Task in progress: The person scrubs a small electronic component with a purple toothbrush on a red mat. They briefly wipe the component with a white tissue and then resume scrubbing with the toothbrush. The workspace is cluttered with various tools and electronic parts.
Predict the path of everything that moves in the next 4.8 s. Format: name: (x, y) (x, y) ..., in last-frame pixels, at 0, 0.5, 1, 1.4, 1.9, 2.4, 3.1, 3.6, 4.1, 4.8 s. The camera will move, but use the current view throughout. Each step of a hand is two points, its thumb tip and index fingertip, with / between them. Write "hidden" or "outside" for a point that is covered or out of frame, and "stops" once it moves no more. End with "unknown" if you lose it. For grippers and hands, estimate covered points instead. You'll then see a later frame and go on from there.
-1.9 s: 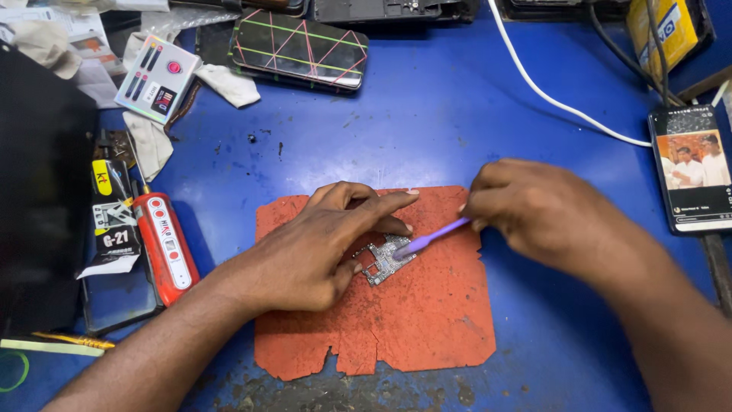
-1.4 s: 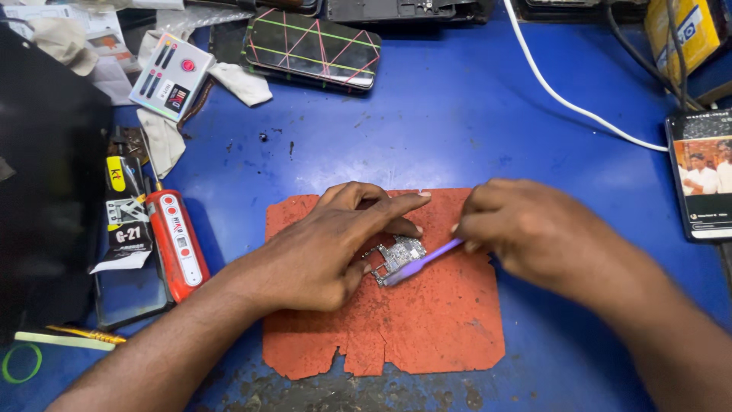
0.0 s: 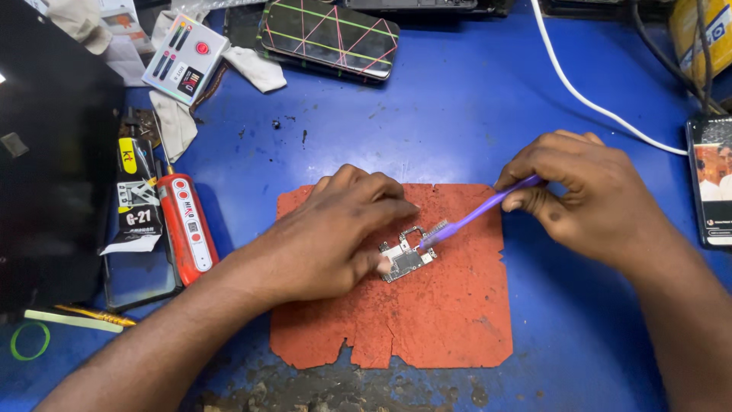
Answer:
purple toothbrush: (483, 207) (447, 240) (449, 235) (460, 221) (429, 244) (443, 224) (435, 240) (461, 223) (437, 246) (457, 237)
left hand: (392, 270)/(419, 210) (393, 298)/(416, 237) (379, 275)/(438, 200) (369, 265)/(433, 195) (359, 248)/(433, 187) (358, 250)/(429, 195) (365, 246)/(434, 192) (377, 238)/(436, 189) (379, 238)/(435, 189) (368, 249)/(433, 195)
right hand: (504, 206)/(506, 189) (484, 226)/(489, 222) (477, 225)/(484, 220) (478, 219)/(481, 217) (474, 223)/(473, 227) (471, 216)/(470, 219) (479, 221)/(475, 226) (481, 219)/(478, 221) (484, 226)/(477, 225) (495, 220)/(486, 225)

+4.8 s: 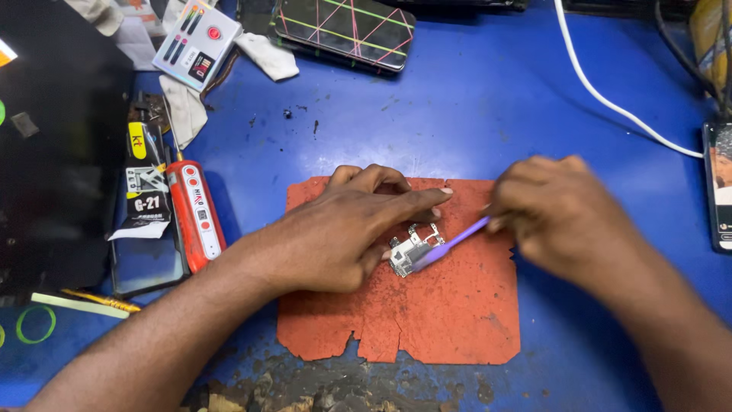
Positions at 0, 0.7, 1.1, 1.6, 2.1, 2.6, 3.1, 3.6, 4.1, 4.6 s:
purple toothbrush: (467, 233) (484, 224) (464, 222) (474, 215) (454, 231) (461, 222) (452, 232) (452, 230) (454, 238) (451, 236)
right hand: (505, 217)/(496, 222) (509, 211)/(501, 217) (505, 206)/(503, 209) (499, 208)/(497, 211) (508, 209)/(500, 213) (497, 209)/(495, 214) (491, 215)/(491, 222) stops

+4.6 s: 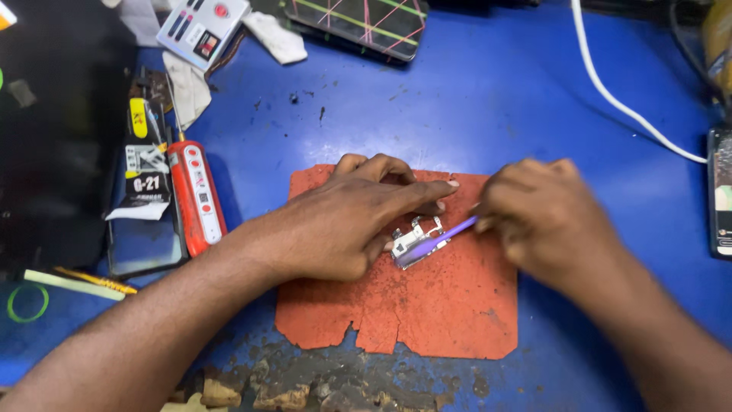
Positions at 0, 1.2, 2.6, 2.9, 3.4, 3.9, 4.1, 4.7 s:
purple toothbrush: (454, 231) (474, 175) (472, 162) stops
small phone circuit board: (419, 241) (417, 246) (411, 256) (415, 257) (422, 258) (410, 250) stops
crumpled white tissue: (277, 39) (277, 39) (440, 214) (470, 200) (545, 264) (422, 252) stops
left hand: (384, 235)/(451, 186) (389, 266)/(436, 219) (426, 192)/(440, 179) (474, 231)/(465, 188) (457, 232)/(453, 224) (383, 253)/(429, 217) (382, 252)/(426, 217) (391, 258)/(430, 220)
right hand: (497, 214)/(490, 219) (500, 179)/(509, 163) (476, 210)/(465, 202) (499, 201)/(485, 196) (540, 230)/(542, 232) (436, 276)/(424, 252) stops

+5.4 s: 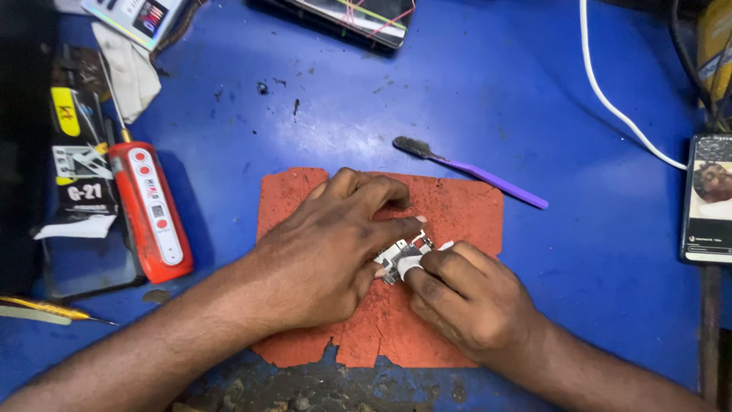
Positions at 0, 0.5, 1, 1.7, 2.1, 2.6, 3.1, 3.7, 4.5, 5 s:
crumpled white tissue: (412, 264) (421, 260) (422, 260) (432, 253) (429, 252) (429, 259) (423, 252) (427, 255) (424, 246) (426, 248)
right hand: (412, 298)/(412, 270) (414, 295)/(413, 269) (414, 293)/(412, 269) (420, 289)/(423, 268) (424, 296)/(415, 272) (434, 316)/(413, 282) (430, 307)/(412, 274) (437, 313)/(414, 278) (436, 307)/(418, 279) (435, 300)/(415, 267)

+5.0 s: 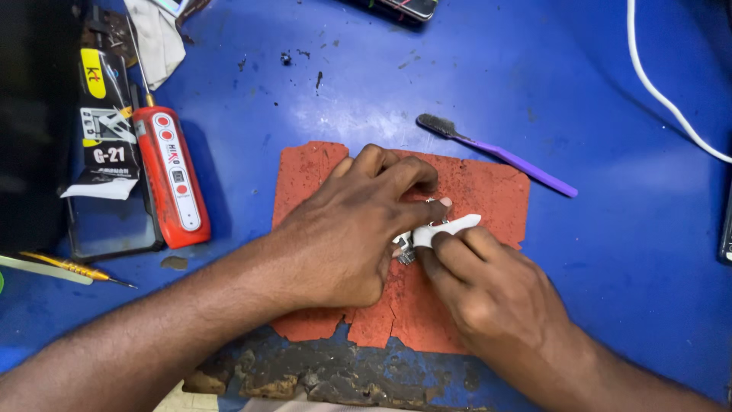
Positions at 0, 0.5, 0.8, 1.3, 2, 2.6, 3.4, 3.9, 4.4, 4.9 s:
right hand: (449, 284)/(430, 249) (456, 292)/(435, 259) (449, 288)/(431, 261) (450, 299)/(432, 272) (449, 287)/(432, 257) (457, 294)/(438, 263) (447, 296)/(430, 266) (451, 291)/(435, 264) (458, 294)/(438, 261) (452, 291)/(434, 264)

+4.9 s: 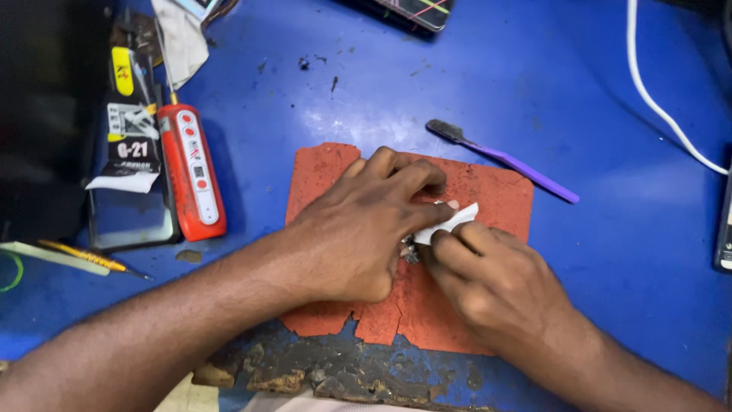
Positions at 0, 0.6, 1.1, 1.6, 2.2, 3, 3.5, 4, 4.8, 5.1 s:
purple toothbrush: (503, 158) (503, 158) (503, 158) (503, 158) (556, 141) (526, 220) (504, 220) (496, 225) (470, 233) (481, 221)
small phone circuit board: (411, 247) (423, 244) (428, 240) (427, 243) (431, 251) (433, 259) stops
crumpled white tissue: (447, 223) (458, 240) (569, 165) (390, 45) (378, 48) stops
left hand: (379, 257)/(443, 213) (380, 254)/(444, 214) (404, 270)/(437, 205) (408, 275)/(428, 203) (410, 285)/(431, 212) (407, 291)/(438, 223) (409, 291)/(440, 227) (406, 290)/(439, 224) (388, 268)/(440, 221) (390, 268)/(439, 225)
right hand: (456, 293)/(439, 266) (465, 300)/(449, 272) (595, 161)/(614, 153) (471, 98)/(465, 51) (543, 152)/(559, 136) (540, 218)/(531, 210) (491, 223)/(497, 212) (489, 221)/(497, 215) (478, 227)/(487, 216) (478, 216)/(487, 209)

